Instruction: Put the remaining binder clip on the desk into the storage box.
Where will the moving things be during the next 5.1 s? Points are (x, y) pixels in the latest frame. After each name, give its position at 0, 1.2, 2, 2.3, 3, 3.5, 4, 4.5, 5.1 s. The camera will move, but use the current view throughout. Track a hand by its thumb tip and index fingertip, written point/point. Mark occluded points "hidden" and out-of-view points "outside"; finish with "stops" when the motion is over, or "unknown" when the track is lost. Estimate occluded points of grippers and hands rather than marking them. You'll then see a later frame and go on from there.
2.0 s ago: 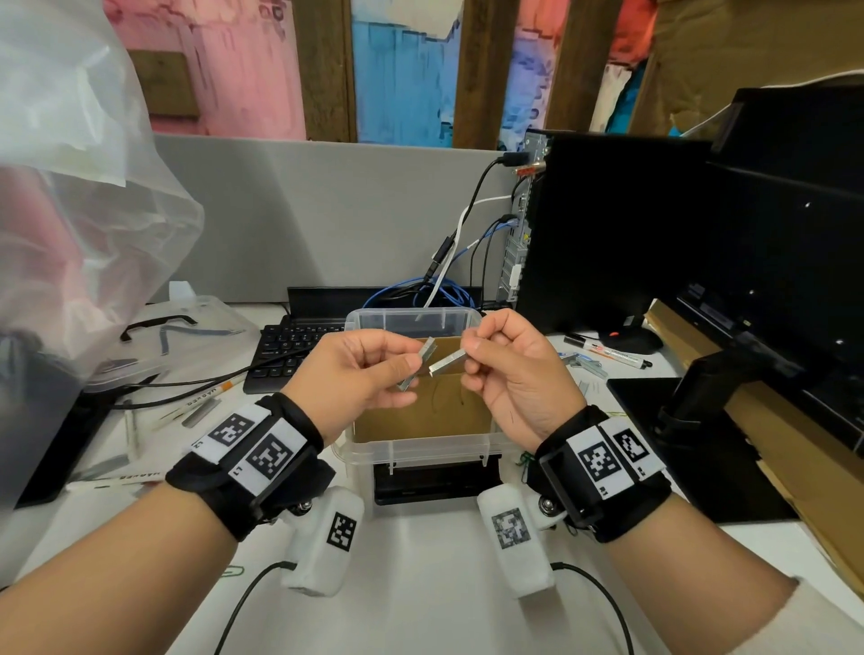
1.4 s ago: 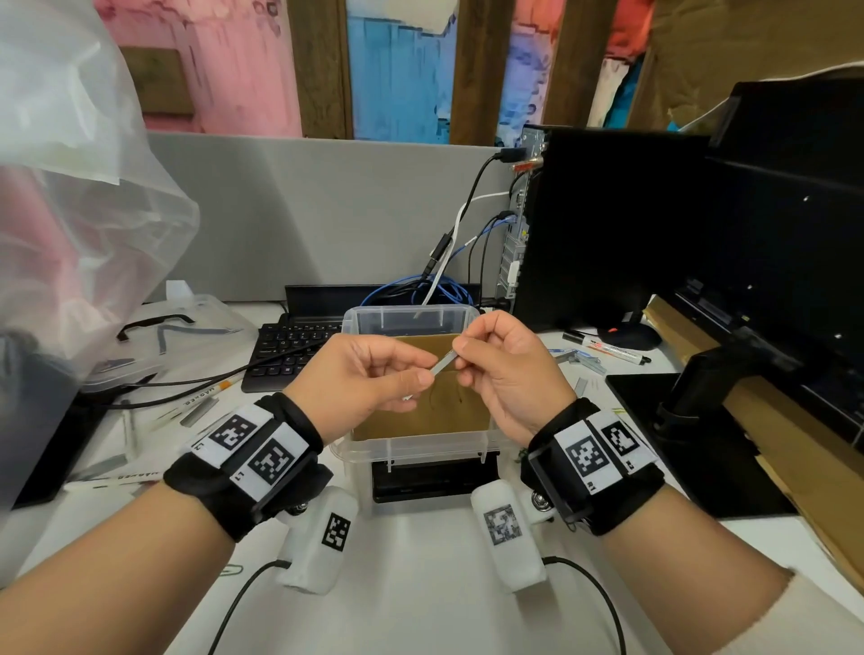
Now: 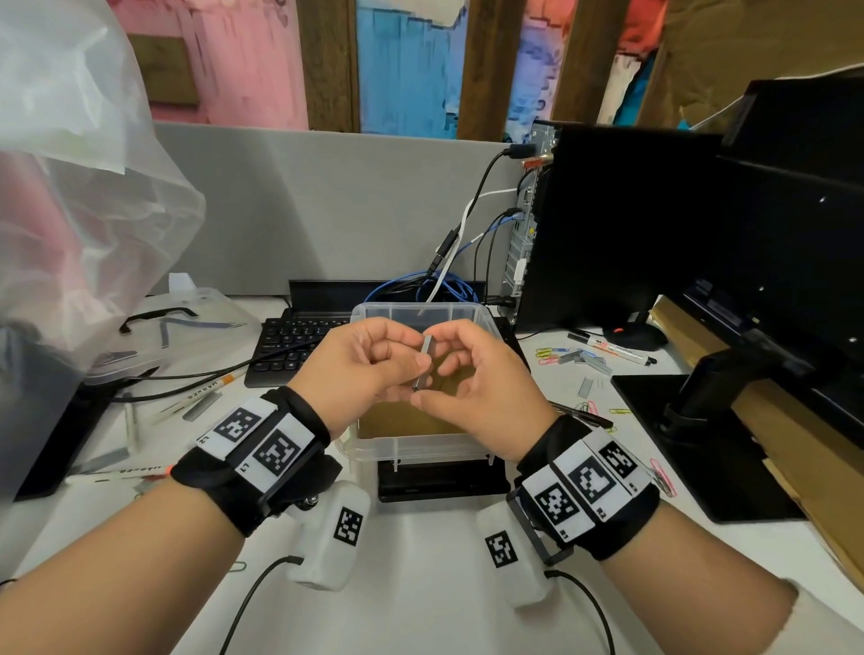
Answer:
silver staple strip: (421, 362) (459, 446) (454, 462) (452, 467) hidden hidden hidden hidden hidden
silver staple strip: (424, 362) (460, 446) (456, 462) (454, 467) hidden hidden hidden hidden hidden
left hand: (427, 360)/(428, 343) (388, 359)/(411, 329) (382, 366)/(410, 338) (382, 366)/(409, 340) (382, 364)/(413, 339) (380, 366)/(416, 344) (371, 370)/(394, 316) (390, 367)/(387, 312) (392, 367)/(387, 312)
right hand: (408, 395)/(419, 338) (462, 429)/(427, 443) unknown

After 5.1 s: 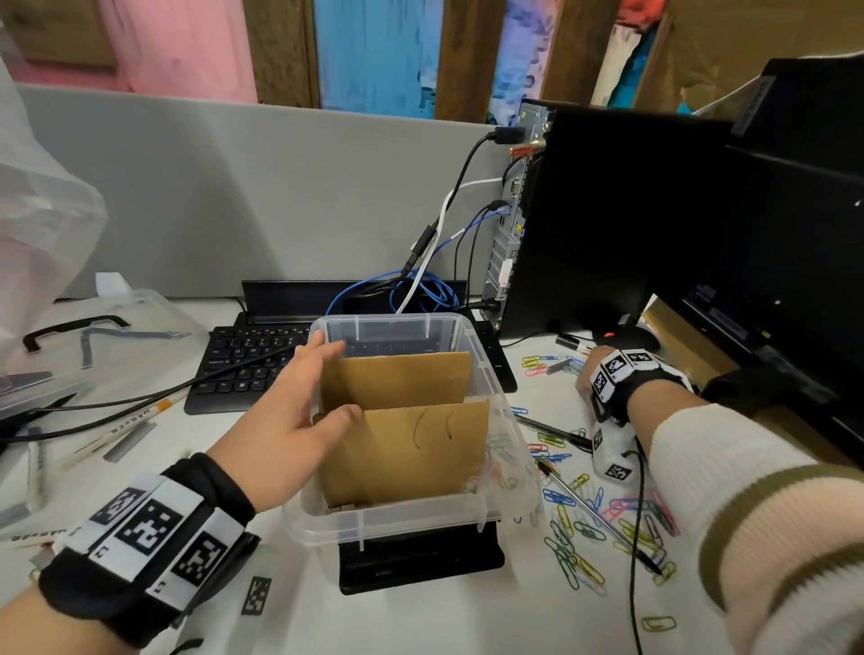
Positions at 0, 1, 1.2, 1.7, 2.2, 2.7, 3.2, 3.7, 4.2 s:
silver staple strip: hidden hidden hidden hidden (483, 382) (412, 414) (399, 408) (403, 416) (406, 422)
silver staple strip: hidden hidden hidden hidden (526, 362) (459, 407) (449, 386) (450, 408) (440, 400)
left hand: (356, 403)/(350, 334) (355, 401)/(353, 335) (354, 401)/(353, 335) (357, 400)/(355, 336) (384, 390)/(372, 322) (410, 412)/(409, 407) (399, 401)/(406, 398) (402, 410)/(419, 397) (408, 418)/(428, 411)
right hand: (597, 415)/(605, 387) (576, 405)/(562, 383) (568, 385)/(567, 377) (578, 374)/(587, 383) (479, 388)/(477, 377) (402, 436)/(412, 417) (429, 392)/(406, 364) (445, 386)/(439, 377) (455, 383)/(444, 377)

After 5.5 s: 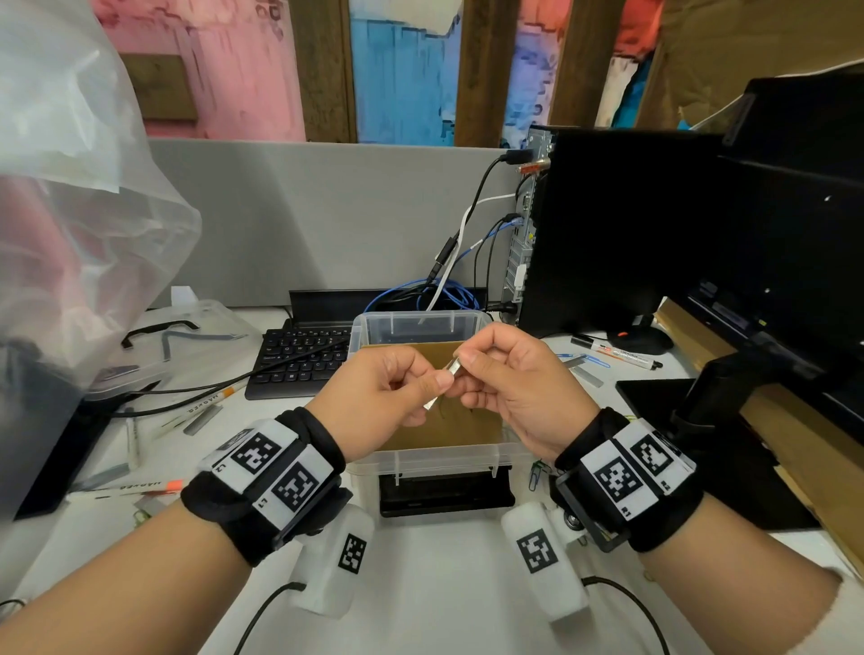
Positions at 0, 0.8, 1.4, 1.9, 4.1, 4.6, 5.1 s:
silver staple strip: (440, 385) (429, 345) (418, 348) (403, 352) (453, 465) hidden hidden
silver staple strip: (447, 377) (431, 345) (421, 348) (405, 352) (456, 465) hidden hidden
left hand: (450, 376)/(439, 395) (438, 343)/(439, 361) (434, 357)/(427, 370) (409, 362)/(412, 371) (368, 362)/(389, 332) (410, 346)/(422, 307) (425, 367)/(433, 331)
right hand: (459, 354)/(458, 357) (410, 398)/(429, 317) (407, 386)/(412, 323) (433, 354)/(390, 332) (464, 443)/(465, 462) (556, 313)/(557, 322) (575, 372)/(575, 366)

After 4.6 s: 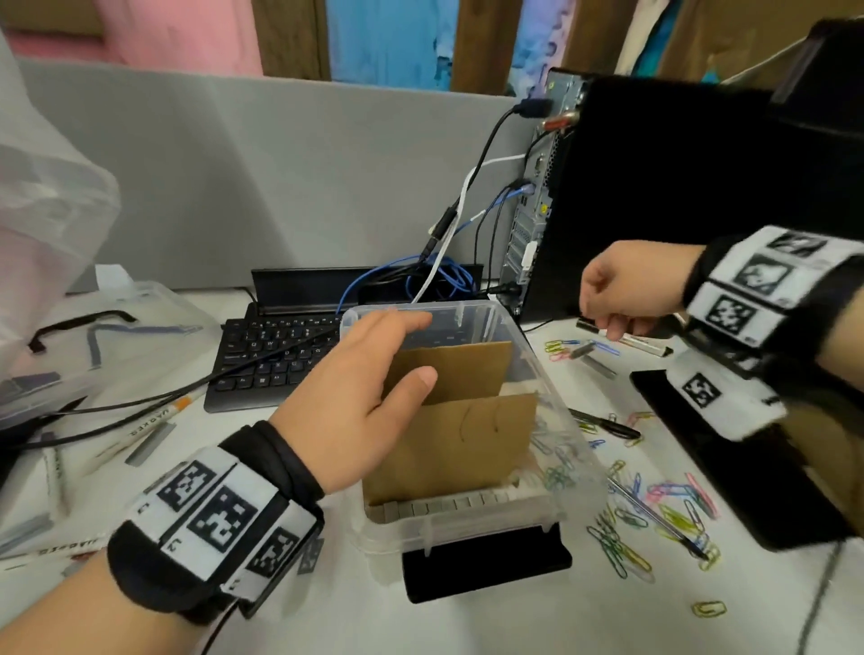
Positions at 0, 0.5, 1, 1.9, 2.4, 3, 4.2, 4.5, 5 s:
silver staple strip: hidden hidden hidden hidden (590, 371) (519, 448) (475, 447) (471, 451) (466, 445)
silver staple strip: hidden hidden hidden hidden (571, 315) (492, 378) (493, 431) (488, 422) (484, 411)
left hand: (434, 369)/(439, 310) (451, 392)/(451, 338) (451, 393)/(453, 340) (449, 389)/(453, 337) (467, 381)/(459, 328) (516, 394)/(510, 373) (463, 400)/(474, 408) (468, 401)/(474, 413) (473, 423)/(477, 411)
right hand: (589, 307)/(590, 317) (587, 363)/(586, 355) (591, 380)/(594, 361) (584, 357)/(595, 349) (566, 335)/(573, 311) (489, 402)/(494, 371) (478, 383)/(488, 385) (477, 373)/(485, 373) (473, 364)/(479, 367)

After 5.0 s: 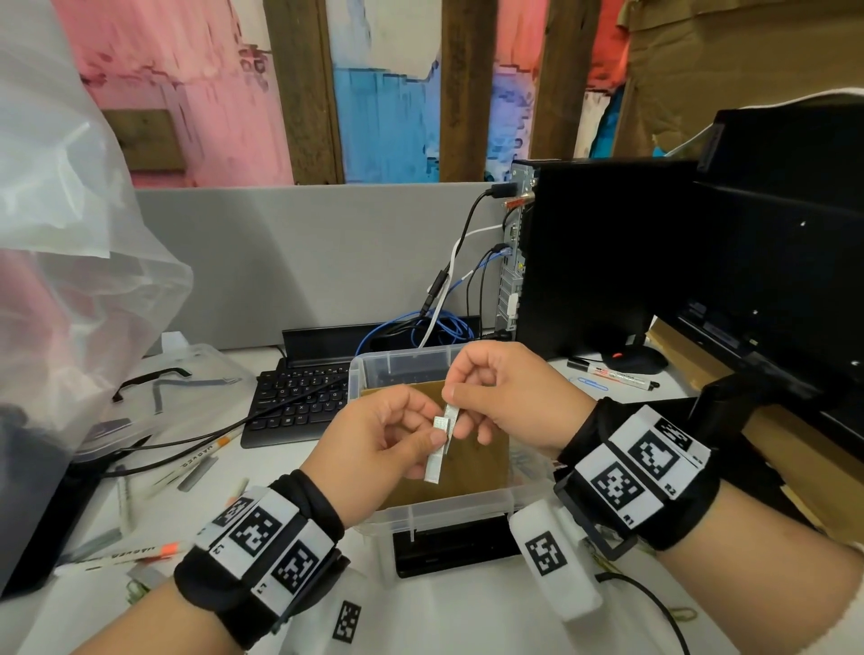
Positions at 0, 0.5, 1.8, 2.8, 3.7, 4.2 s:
silver staple strip: (436, 451) (438, 452) (433, 430) (433, 432) (432, 428) (434, 437)
silver staple strip: (450, 424) (449, 425) (434, 430) (434, 432) (433, 428) (435, 437)
left hand: (441, 434)/(444, 424) (445, 437)/(447, 421) (435, 422)/(432, 391) (433, 421)/(422, 394) (432, 418)/(423, 387) (444, 422)/(427, 377)
right hand: (439, 388)/(445, 390) (435, 386)/(448, 389) (419, 463)/(430, 404) (414, 461)/(427, 401) (423, 456)/(407, 388) (453, 409)/(410, 425)

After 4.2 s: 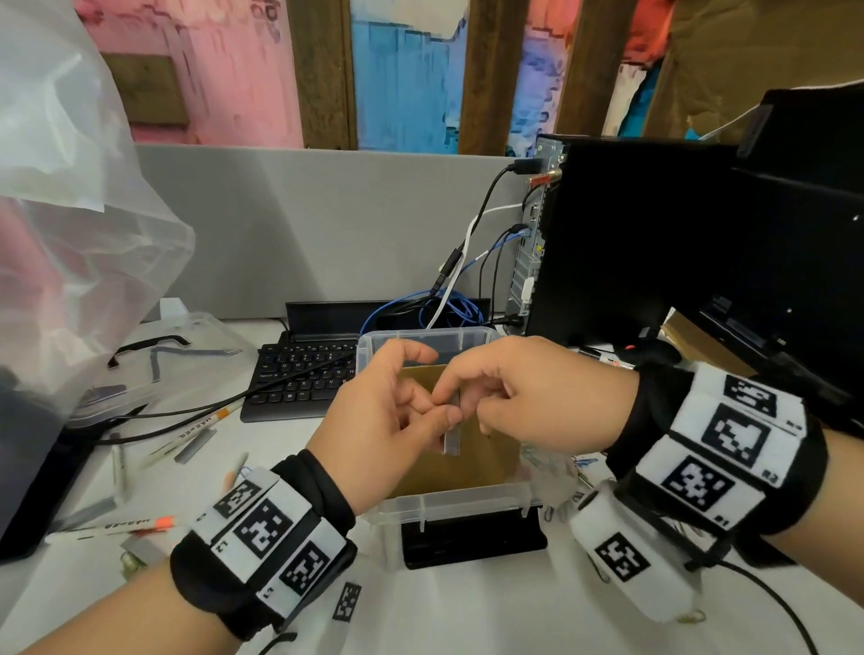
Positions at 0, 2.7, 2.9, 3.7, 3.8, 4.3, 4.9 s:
silver staple strip: (452, 425) hidden hidden (475, 485) (475, 485) hidden hidden
silver staple strip: (454, 425) hidden hidden (476, 485) (476, 485) hidden hidden
left hand: (460, 409)/(446, 361) (379, 416)/(410, 372) (376, 415)/(409, 376) (375, 414)/(419, 413) (373, 421)/(424, 411) (372, 417)/(383, 360) (313, 408)/(319, 387)

